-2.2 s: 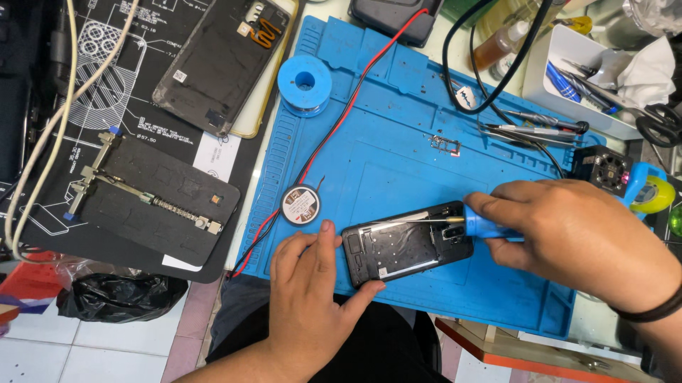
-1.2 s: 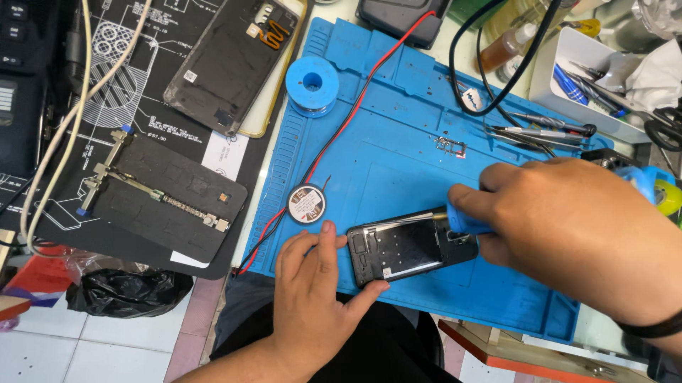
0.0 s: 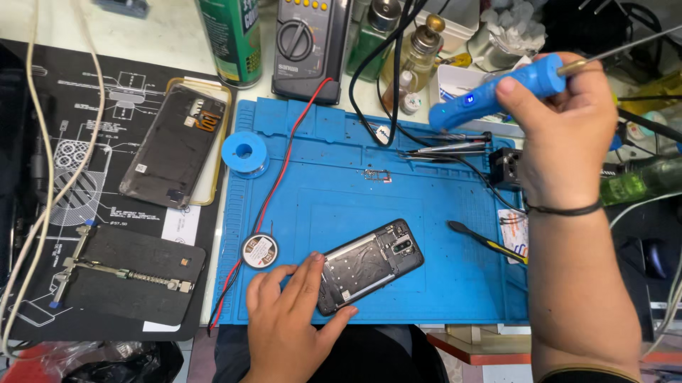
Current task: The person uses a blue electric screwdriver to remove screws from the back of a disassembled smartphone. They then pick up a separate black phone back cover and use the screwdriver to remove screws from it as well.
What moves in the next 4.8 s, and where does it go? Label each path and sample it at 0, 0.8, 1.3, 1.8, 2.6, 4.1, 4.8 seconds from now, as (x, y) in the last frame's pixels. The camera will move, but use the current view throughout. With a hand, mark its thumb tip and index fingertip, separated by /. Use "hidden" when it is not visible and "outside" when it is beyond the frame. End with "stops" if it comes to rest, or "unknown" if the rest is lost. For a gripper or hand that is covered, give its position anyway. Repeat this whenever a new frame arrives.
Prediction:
blue electric screwdriver: (501, 94) (378, 59) (370, 61) (370, 61) (370, 61) (364, 60) (507, 174)
disassembled black smartphone: (367, 266) (363, 265) (366, 265) (377, 261) (381, 252) (373, 260) (373, 260)
black phone back cover with orange flex cable: (174, 146) (174, 146) (174, 146) (174, 146) (174, 146) (270, 228) (248, 205)
left hand: (352, 308)/(315, 255) (354, 312)/(310, 256) (333, 300)/(322, 271) (350, 289)/(336, 260) (225, 218)/(205, 202) (265, 265)/(305, 229) (221, 227)/(300, 199)
right hand: (506, 90)/(544, 66) (362, 56)/(398, 29) (483, 67)/(507, 51) (481, 285)/(475, 261) (403, 255)/(395, 241) (349, 49)/(365, 28) (532, 182)/(506, 135)

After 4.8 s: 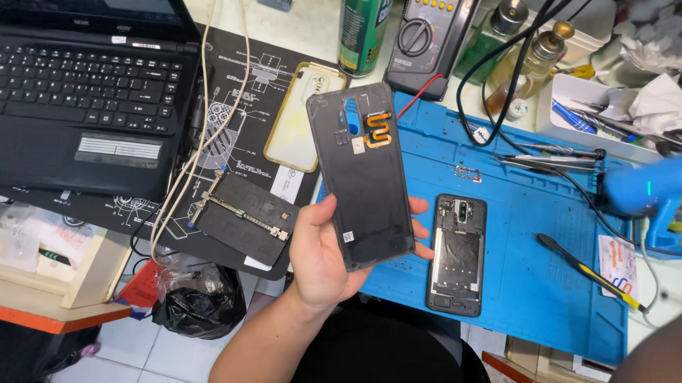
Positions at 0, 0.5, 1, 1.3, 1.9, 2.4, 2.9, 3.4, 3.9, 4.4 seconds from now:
blue electric screwdriver: (645, 186) (465, 363) (443, 347) (429, 344) (434, 346) (417, 350) (407, 355) (401, 358) (425, 357) (446, 344)
black phone back cover with orange flex cable: (362, 176) (410, 157) (418, 165) (416, 165) (420, 165) (405, 165) (388, 160) (383, 158) (390, 165) (411, 175)
left hand: (328, 194)/(401, 182) (340, 169)/(436, 194) (347, 180)/(442, 213) (347, 183)/(440, 196) (344, 182)/(439, 211) (338, 186)/(439, 211) (319, 193)/(429, 208) (314, 194)/(428, 209) (316, 192)/(431, 219) (328, 197)/(432, 230)
right hand: (670, 205)/(639, 154) (459, 378)/(443, 324) (432, 363)/(427, 305) (419, 360)/(415, 304) (423, 366)/(421, 305) (407, 369)/(407, 312) (393, 367)/(396, 311) (389, 371)/(391, 315) (410, 372)/(414, 315) (435, 360)/(437, 302)

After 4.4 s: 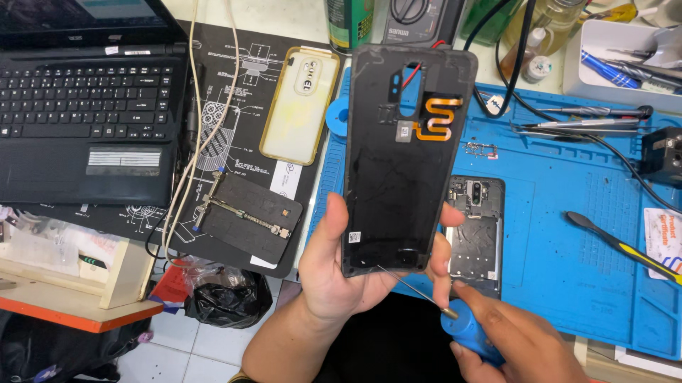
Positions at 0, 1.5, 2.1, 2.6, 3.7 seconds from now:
blue electric screwdriver: (470, 332) (480, 315) (470, 321) (427, 322) (427, 310)
black phone back cover with orange flex cable: (405, 161) (436, 179) (348, 172) (292, 186) (325, 198)
left hand: (322, 191)/(440, 216) (353, 206)/(456, 226) (349, 235)/(414, 189) (324, 255)/(385, 199) (340, 266)/(406, 220)
right hand: (461, 347)/(459, 287) (475, 331)/(469, 279) (455, 333)/(464, 280) (412, 334)/(418, 276) (409, 321)/(423, 266)

